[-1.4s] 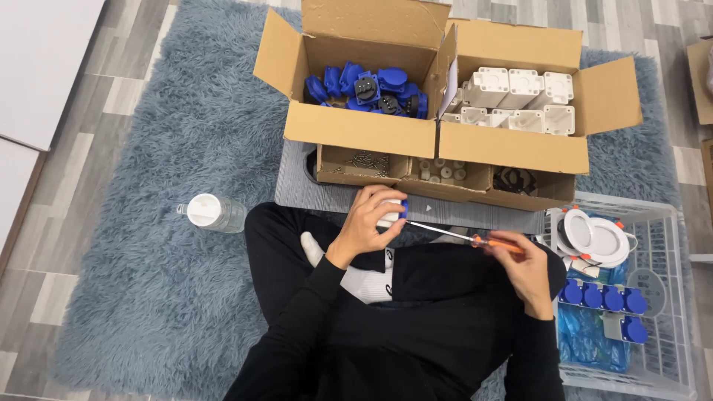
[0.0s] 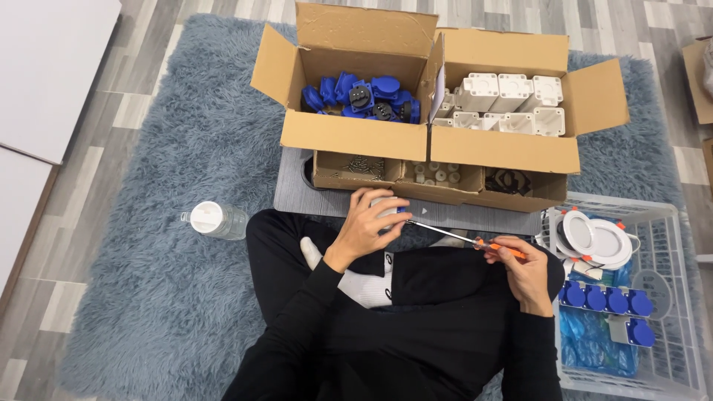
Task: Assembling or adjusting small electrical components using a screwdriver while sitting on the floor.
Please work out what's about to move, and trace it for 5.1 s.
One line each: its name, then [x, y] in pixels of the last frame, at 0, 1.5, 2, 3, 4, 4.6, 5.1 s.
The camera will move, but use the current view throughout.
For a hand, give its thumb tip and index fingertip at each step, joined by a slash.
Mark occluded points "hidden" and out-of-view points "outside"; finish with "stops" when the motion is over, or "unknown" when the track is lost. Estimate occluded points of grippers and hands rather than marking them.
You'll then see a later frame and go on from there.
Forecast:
left hand: [404, 219]/[410, 217] [367, 176]/[362, 177] [404, 222]/[404, 191] [403, 220]/[404, 215] stops
right hand: [501, 248]/[496, 241] [508, 247]/[503, 239] [507, 249]/[503, 235] [520, 244]/[512, 235] [516, 242]/[506, 236] [512, 236]/[497, 235] [491, 253]/[496, 238]

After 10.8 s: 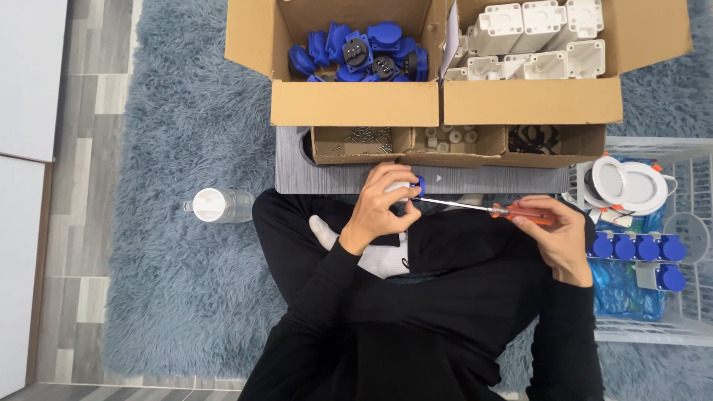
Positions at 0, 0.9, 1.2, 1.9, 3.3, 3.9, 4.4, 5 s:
orange-handled screwdriver: [490, 209] [490, 211] [491, 209] [493, 211] [504, 218] [513, 216] [519, 216] [522, 217]
left hand: [408, 202]/[417, 193] [410, 202]/[416, 195] [410, 203]/[416, 196] [410, 203]/[412, 202] [417, 197]/[422, 193] [360, 160]/[360, 155] [353, 155]/[352, 152] [356, 155]/[352, 154]
right hand: [516, 224]/[523, 206] [521, 212]/[515, 206] [516, 223]/[522, 209] [516, 228]/[523, 207] [539, 222]/[534, 216] [549, 221]/[541, 215] [556, 220]/[546, 215] [561, 222]/[548, 216]

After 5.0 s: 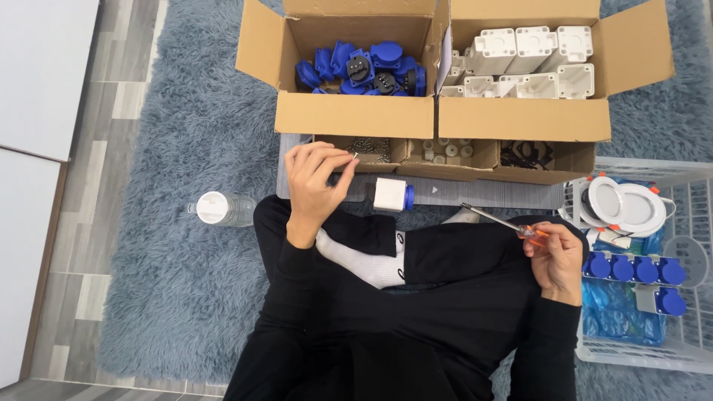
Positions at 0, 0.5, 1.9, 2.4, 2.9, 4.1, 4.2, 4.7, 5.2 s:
orange-handled screwdriver: [517, 228] [514, 227] [490, 221] [490, 222] [489, 222] [486, 222] stops
left hand: [354, 160]/[350, 159] [365, 163]/[358, 168] [413, 210]/[412, 201] [413, 211]/[414, 204] [414, 212]/[417, 204] [411, 212]/[417, 206] stops
right hand: [555, 233]/[543, 228] [550, 232]/[537, 224] [538, 225]/[530, 217] [538, 225]/[530, 218] [538, 220]/[526, 215] [508, 233]/[515, 215] [509, 230]/[509, 215] [498, 237]/[508, 219] [502, 231]/[510, 215]

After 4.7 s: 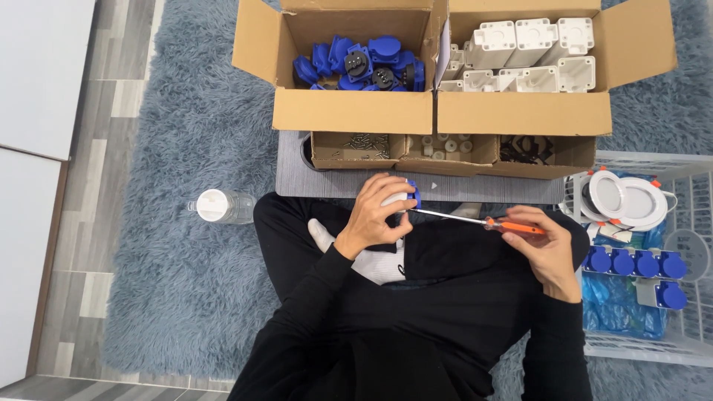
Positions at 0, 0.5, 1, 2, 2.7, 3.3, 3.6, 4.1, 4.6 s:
right hand: [499, 235]/[509, 217] [503, 230]/[511, 213] [498, 233]/[509, 215] [505, 233]/[512, 217] [506, 234]/[508, 224] [512, 234]/[510, 225] [516, 238]/[516, 228] stops

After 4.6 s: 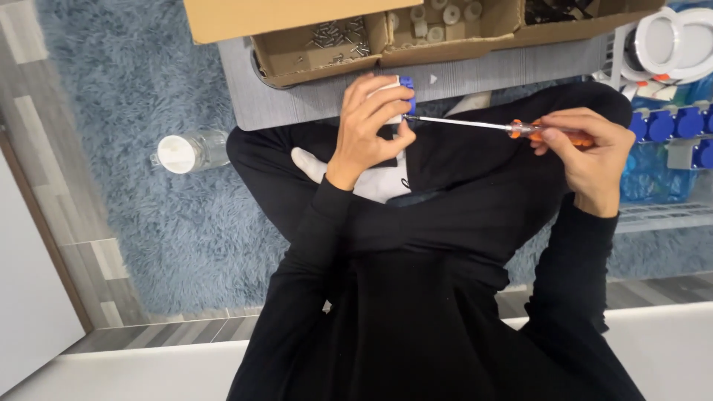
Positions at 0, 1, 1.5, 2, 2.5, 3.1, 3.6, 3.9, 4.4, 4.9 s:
orange-handled screwdriver: [509, 128] [508, 125] [512, 120] [512, 118] [512, 118] [513, 118] [515, 114] [514, 116] [516, 115] [519, 120]
right hand: [544, 132]/[548, 121] [550, 112]/[539, 122] [541, 132]/[547, 112] [548, 115]/[550, 100] [548, 112]/[547, 102] [547, 121]/[550, 101] [546, 131]/[553, 111] [554, 115]/[542, 104] [548, 128]/[546, 114] [545, 136]/[550, 118]

